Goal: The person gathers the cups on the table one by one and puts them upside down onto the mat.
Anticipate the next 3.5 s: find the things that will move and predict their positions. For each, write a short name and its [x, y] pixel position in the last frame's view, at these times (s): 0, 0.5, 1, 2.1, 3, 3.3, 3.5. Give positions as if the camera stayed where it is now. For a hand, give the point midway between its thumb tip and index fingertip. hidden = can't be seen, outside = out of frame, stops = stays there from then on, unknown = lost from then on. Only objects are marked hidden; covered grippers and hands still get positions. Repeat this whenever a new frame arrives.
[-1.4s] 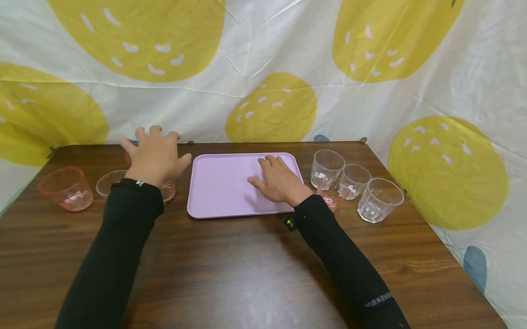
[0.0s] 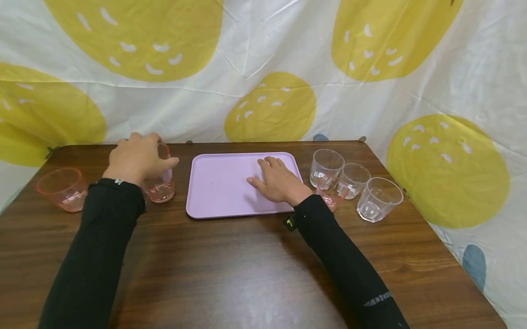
tall pink plastic tumbler: [155, 173] [164, 157] [182, 149] [207, 149] [224, 151] stops
left hand: [172, 153] [175, 138] [176, 129] [183, 133] [202, 137] stops

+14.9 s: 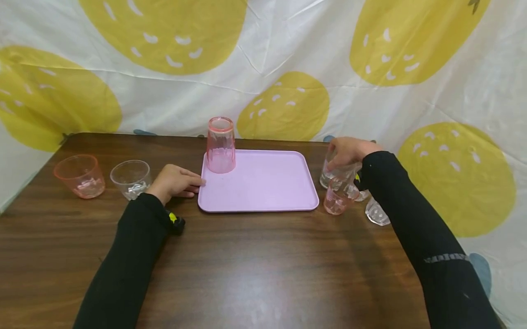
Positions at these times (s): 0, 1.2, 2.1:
clear drinking glass: [334, 169] [325, 159] [310, 146]
left hand: [204, 180] [202, 176] [206, 151]
right hand: [318, 161] [311, 150] [303, 140]

